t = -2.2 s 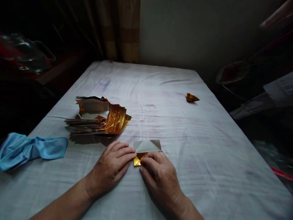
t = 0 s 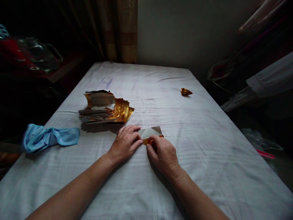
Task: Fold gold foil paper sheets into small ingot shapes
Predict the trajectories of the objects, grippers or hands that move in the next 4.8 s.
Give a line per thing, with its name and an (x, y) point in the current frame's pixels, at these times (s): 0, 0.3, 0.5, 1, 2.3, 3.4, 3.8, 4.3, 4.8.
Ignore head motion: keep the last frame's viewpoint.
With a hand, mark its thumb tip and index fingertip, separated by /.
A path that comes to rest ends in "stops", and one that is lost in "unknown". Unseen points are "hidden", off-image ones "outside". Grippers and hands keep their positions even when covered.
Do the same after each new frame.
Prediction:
gold foil paper sheet: (151, 135) (150, 135) (150, 135) (151, 135) (152, 135) (154, 137) (152, 136) (151, 135) (149, 141)
left hand: (141, 140)/(140, 141) (141, 140)/(139, 141) (141, 139)/(139, 141) (141, 140)/(140, 141) (143, 139)/(139, 140) (140, 145)/(147, 140) (146, 153)/(150, 143) (144, 153)/(149, 142) (142, 147)/(144, 142)
right hand: (150, 144)/(149, 143) (149, 144)/(148, 146) (149, 145)/(148, 146) (149, 145)/(148, 146) (149, 148)/(145, 144) (150, 155)/(147, 147) (150, 155)/(147, 146) (159, 150)/(157, 140) (156, 159)/(152, 153)

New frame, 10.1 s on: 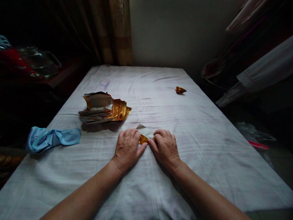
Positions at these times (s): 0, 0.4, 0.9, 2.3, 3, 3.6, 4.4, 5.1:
gold foil paper sheet: (144, 135) (145, 135) (145, 135) (145, 135) (145, 134) (146, 134) (146, 134) (151, 135)
left hand: (145, 143)/(140, 138) (145, 142)/(140, 137) (145, 141)/(140, 137) (142, 142)/(141, 138) (141, 152)/(147, 146) (142, 152)/(147, 146) (145, 156)/(149, 145) (152, 146)/(150, 145)
right hand: (149, 139)/(153, 142) (149, 138)/(153, 142) (149, 139)/(153, 142) (150, 151)/(147, 139) (150, 157)/(147, 144) (154, 150)/(151, 142) (156, 136)/(154, 132) (157, 136)/(148, 133)

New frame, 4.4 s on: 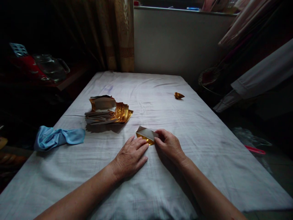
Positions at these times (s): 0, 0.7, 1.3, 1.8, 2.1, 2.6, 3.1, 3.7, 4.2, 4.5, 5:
gold foil paper sheet: (146, 136) (151, 137) (151, 144) (151, 145) (150, 144) (149, 142) stops
left hand: (146, 157)/(149, 146) (153, 146)/(151, 146) (147, 150)/(150, 150) (143, 150)/(146, 149) (143, 150)/(142, 150) (142, 145)/(140, 148) (142, 143)/(139, 147) (142, 143)/(139, 146) (143, 142)/(146, 139) (144, 144)/(150, 142) (142, 146)/(149, 141)
right hand: (156, 138)/(155, 134) (157, 137)/(149, 134) (157, 147)/(154, 146) (159, 146)/(155, 144) (158, 143)/(156, 143) (158, 139)/(158, 143) (158, 139)/(160, 142) (158, 139)/(160, 143) (158, 139)/(160, 136) (157, 139)/(159, 140) (154, 140)/(159, 141)

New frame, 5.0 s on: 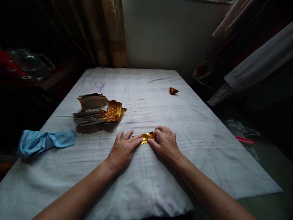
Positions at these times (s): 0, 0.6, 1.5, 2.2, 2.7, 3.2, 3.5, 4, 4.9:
gold foil paper sheet: (145, 139) (143, 139) (143, 139) (142, 138) (142, 138) (143, 139) (143, 140) (143, 139) (143, 145)
left hand: (136, 144)/(144, 139) (137, 144)/(144, 139) (140, 161)/(144, 143) (135, 160)/(138, 144) (132, 157)/(137, 144) (136, 144)/(134, 136) (135, 144)/(135, 135) (135, 145)/(135, 138) (137, 156)/(143, 150)
right hand: (149, 138)/(153, 138) (148, 145)/(145, 133) (144, 151)/(144, 135) (141, 158)/(140, 138) (150, 153)/(148, 138) (149, 150)/(148, 139) (150, 146)/(149, 141) (150, 141)/(149, 140) (151, 147)/(143, 141)

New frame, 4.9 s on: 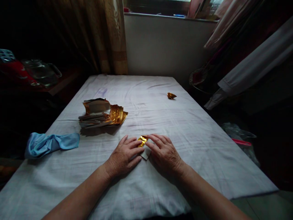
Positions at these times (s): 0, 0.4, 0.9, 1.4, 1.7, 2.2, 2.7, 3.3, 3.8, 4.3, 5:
left hand: (139, 157)/(144, 151) (136, 151)/(143, 148) (137, 152)/(140, 153) (137, 153)/(140, 153) (139, 153)/(140, 153) (140, 153)/(140, 153) (141, 151)/(139, 153) (140, 151)/(138, 153) (132, 147)/(136, 148) (139, 152)/(137, 149) (139, 154)/(137, 149)
right hand: (152, 148)/(144, 142) (146, 159)/(144, 157) (146, 150)/(147, 153) (145, 148)/(148, 151) (145, 147)/(148, 149) (148, 150)/(148, 150) (147, 152)/(146, 152) (153, 139)/(146, 138) (156, 153)/(148, 149) (150, 150)/(151, 150) (149, 156)/(145, 149)

